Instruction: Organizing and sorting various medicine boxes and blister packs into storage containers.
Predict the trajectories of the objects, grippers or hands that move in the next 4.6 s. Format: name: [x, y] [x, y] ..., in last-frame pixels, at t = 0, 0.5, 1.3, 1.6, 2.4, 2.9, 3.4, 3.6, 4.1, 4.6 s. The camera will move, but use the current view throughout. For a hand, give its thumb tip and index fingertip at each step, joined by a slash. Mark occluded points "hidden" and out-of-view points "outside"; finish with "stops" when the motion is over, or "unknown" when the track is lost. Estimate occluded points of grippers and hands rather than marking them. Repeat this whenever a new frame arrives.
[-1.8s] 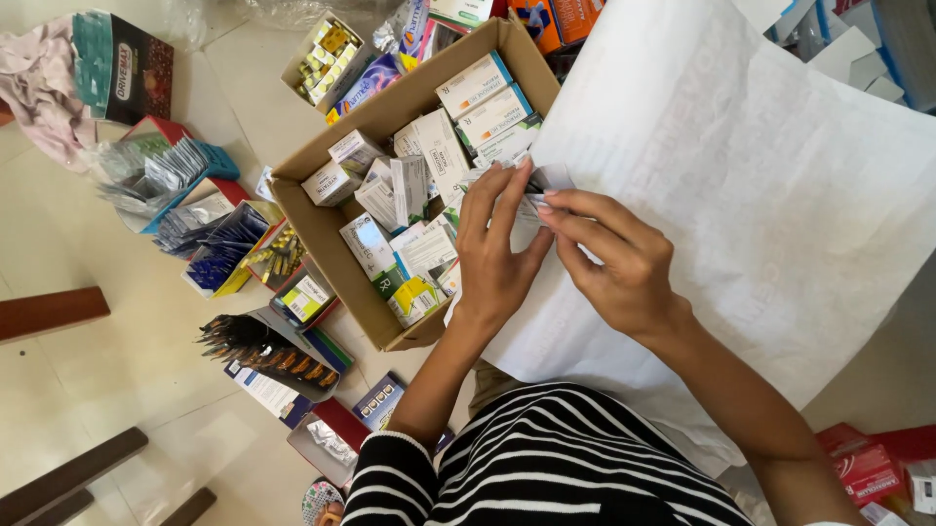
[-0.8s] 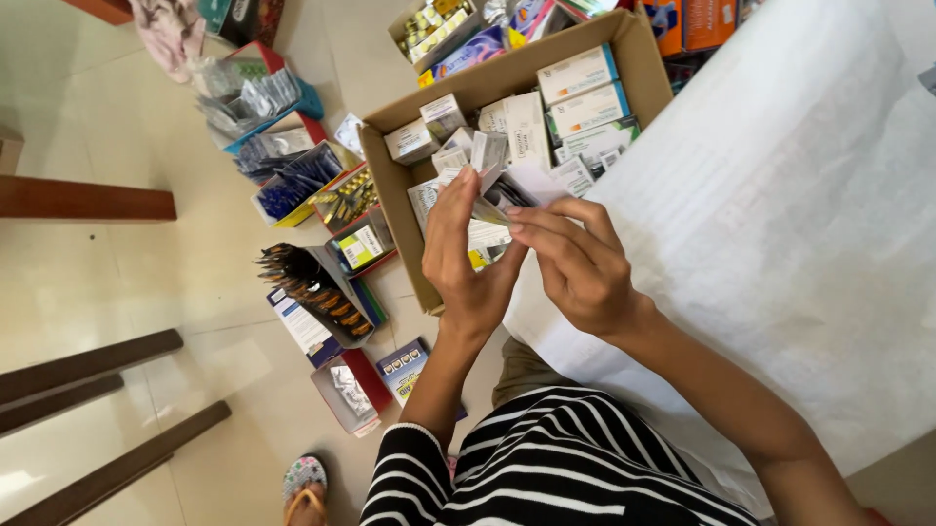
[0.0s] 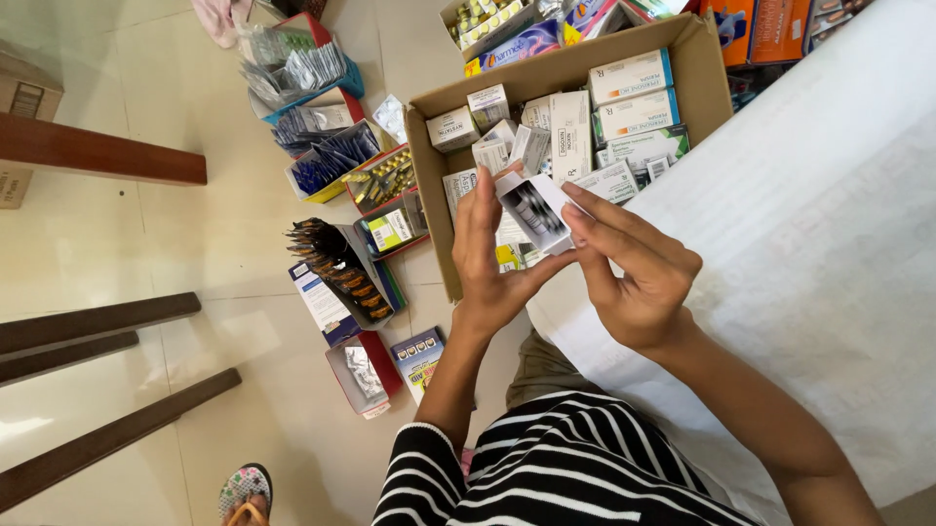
white and green medicine box: [532, 213] [534, 204] [525, 206] [532, 207] [585, 197] [805, 309] [913, 281] outside outside hidden
left hand: [578, 251]/[483, 166] [556, 225]/[529, 200] [549, 227]/[515, 166] [552, 223]/[519, 170] [617, 227]/[576, 137] [731, 295]/[774, 192] [832, 324]/[867, 232] [876, 337]/outside outside outside
right hand: [576, 230]/[568, 207] [577, 219]/[568, 197] [559, 228]/[557, 209] [552, 220]/[545, 194] [606, 228]/[583, 190] [822, 240]/[845, 177] outside outside outside outside

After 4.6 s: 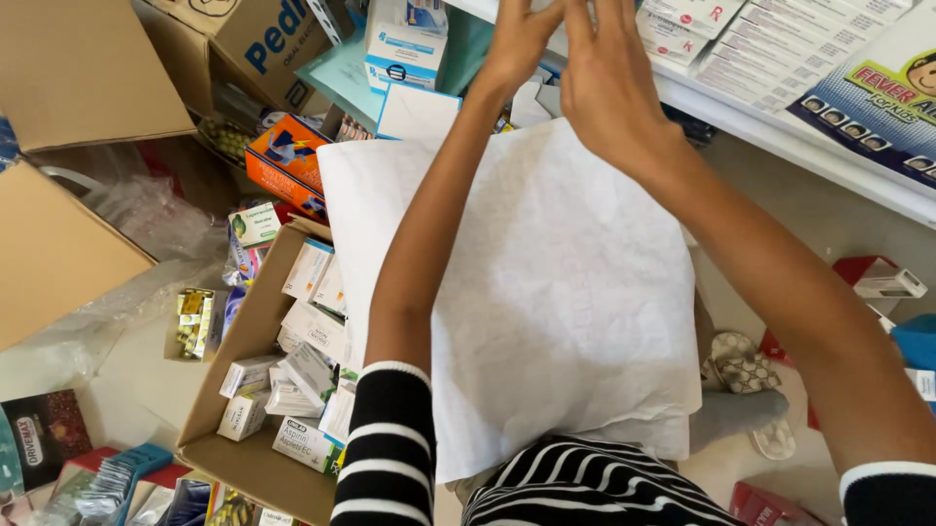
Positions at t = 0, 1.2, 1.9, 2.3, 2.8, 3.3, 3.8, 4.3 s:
white and green medicine box: hidden hidden [286, 362] [258, 395] [247, 392] [298, 382] [413, 318] [441, 305]
left hand: [565, 4]/outside [292, 254]/[265, 245] [300, 404]/[275, 402] [272, 428]/[267, 383] [308, 406]/[210, 394] [339, 378]/[266, 366] [370, 343]/[367, 308] [393, 315]/[426, 315]
right hand: [580, 69]/outside [327, 248]/[279, 224] [313, 345]/[290, 341] [279, 389]/[231, 411] [267, 374]/[227, 337] [333, 385]/[304, 355] [462, 293]/[447, 269] [497, 287]/[479, 248]

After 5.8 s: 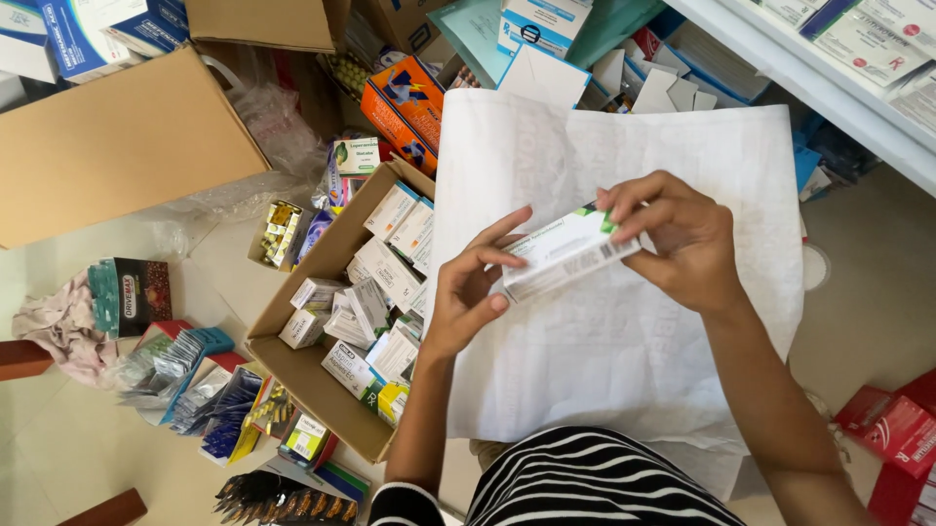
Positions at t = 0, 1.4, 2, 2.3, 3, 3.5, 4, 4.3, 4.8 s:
white and green medicine box: [573, 250] [515, 253] [546, 236] [552, 230] [563, 226] [572, 228] [564, 226] [542, 221] [524, 226]
silver blister pack of tablets: hidden hidden hidden hidden hidden hidden hidden [575, 222] [593, 203]
left hand: [514, 296]/[520, 253] [545, 277]/[547, 236] [554, 272]/[548, 241] [541, 264]/[571, 238] [572, 250]/[568, 205] [592, 276]/[576, 190] [585, 257]/[563, 201] [578, 246]/[568, 201] [553, 245]/[531, 184]
right hand: [610, 253]/[616, 236] [575, 264]/[558, 223] [604, 228]/[601, 207] [608, 238]/[592, 236] [576, 284]/[588, 212] [584, 283]/[608, 205] [609, 238]/[606, 220] [580, 244]/[589, 222] [642, 199]/[645, 190]

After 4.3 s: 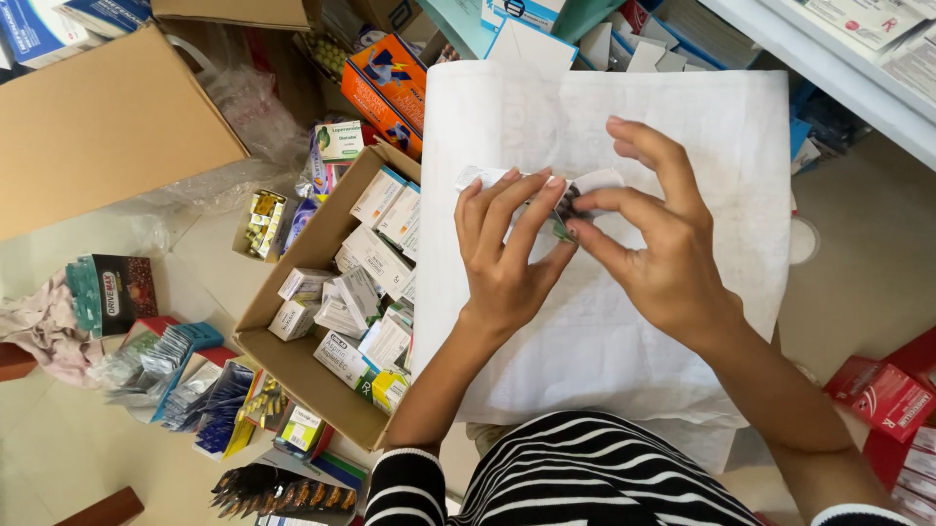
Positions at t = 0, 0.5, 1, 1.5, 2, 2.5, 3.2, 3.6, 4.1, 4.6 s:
white and green medicine box: [532, 203] [514, 210] [536, 217] [547, 208] [547, 211] [546, 203] [543, 218] [550, 219] [564, 220] [596, 208]
silver blister pack of tablets: [566, 203] [584, 184] [556, 203] hidden hidden hidden hidden hidden hidden hidden
left hand: [571, 229]/[558, 182] [545, 229]/[519, 165] [567, 233]/[532, 168] [585, 247]/[539, 161] [579, 239]/[541, 169] [539, 208]/[540, 193] [579, 226]/[536, 174] [585, 229]/[544, 176] [597, 226]/[562, 173] [621, 244]/[581, 138]
right hand: [572, 227]/[581, 203] [636, 178]/[638, 168] [573, 210]/[578, 194] [589, 202]/[580, 163] [594, 199]/[574, 166] [591, 205]/[590, 159] [577, 216]/[570, 190] [580, 213]/[571, 198] [592, 205]/[581, 188] [643, 186]/[640, 167]

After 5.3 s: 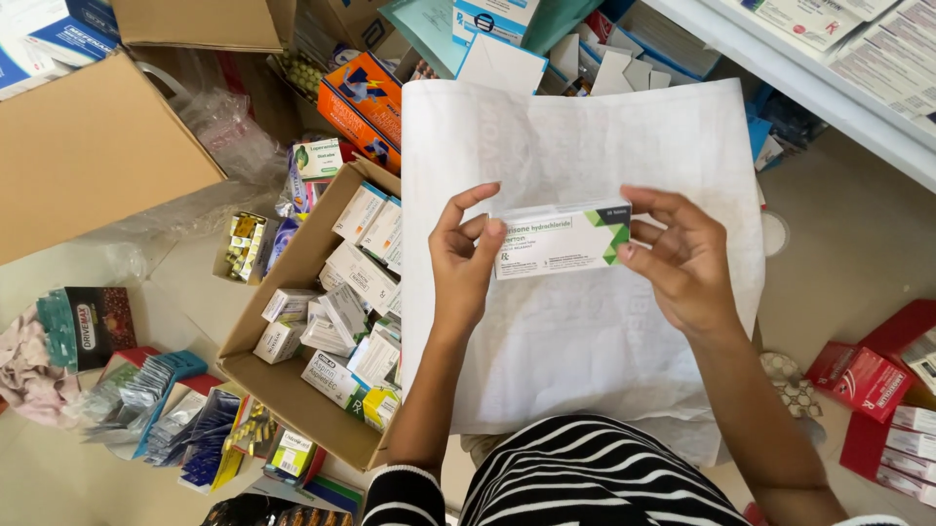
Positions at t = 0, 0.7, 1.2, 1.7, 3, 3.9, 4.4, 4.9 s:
white and green medicine box: [562, 241] [587, 231] [642, 104] hidden hidden hidden hidden hidden
white and green medicine box: [345, 313] [345, 313] [345, 313] [345, 313] [345, 313] [326, 293] [415, 248] [520, 230]
left hand: [504, 221]/[498, 189] [603, 299]/[593, 267] [610, 160]/[606, 94] outside [394, 139]/[377, 125] [349, 318]/[330, 312] [434, 283]/[381, 220] [518, 255]/[485, 204]
right hand: [623, 248]/[628, 193] [623, 178]/[581, 154] [602, 128]/[640, 92] outside unknown

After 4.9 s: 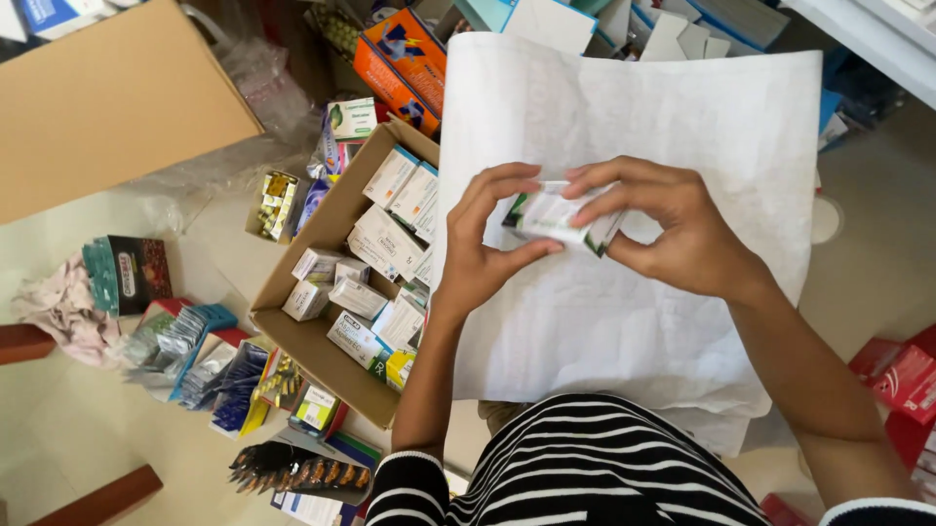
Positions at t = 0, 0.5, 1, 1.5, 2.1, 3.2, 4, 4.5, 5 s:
white and green medicine box: [563, 218] [580, 213] [577, 209] [586, 217] [588, 214] [585, 200] [574, 189] [573, 183] [568, 182]
folded paper leaflet: hidden hidden hidden hidden [608, 237] [611, 224] [685, 210] [614, 209] [595, 202]
left hand: [559, 244]/[530, 190] [592, 241]/[571, 184] [580, 240]/[581, 189] [583, 245]/[582, 194] [586, 241]/[608, 224] [588, 228]/[598, 183] [568, 212]/[576, 164] [572, 212]/[575, 166] [569, 204]/[568, 157]
right hand: [604, 235]/[576, 209] [623, 233]/[617, 184] [614, 231]/[614, 186] [653, 225]/[635, 195] [662, 230]/[642, 234] [614, 262]/[609, 211] [721, 219]/[726, 213] [636, 221]/[642, 193] [615, 212]/[616, 192]

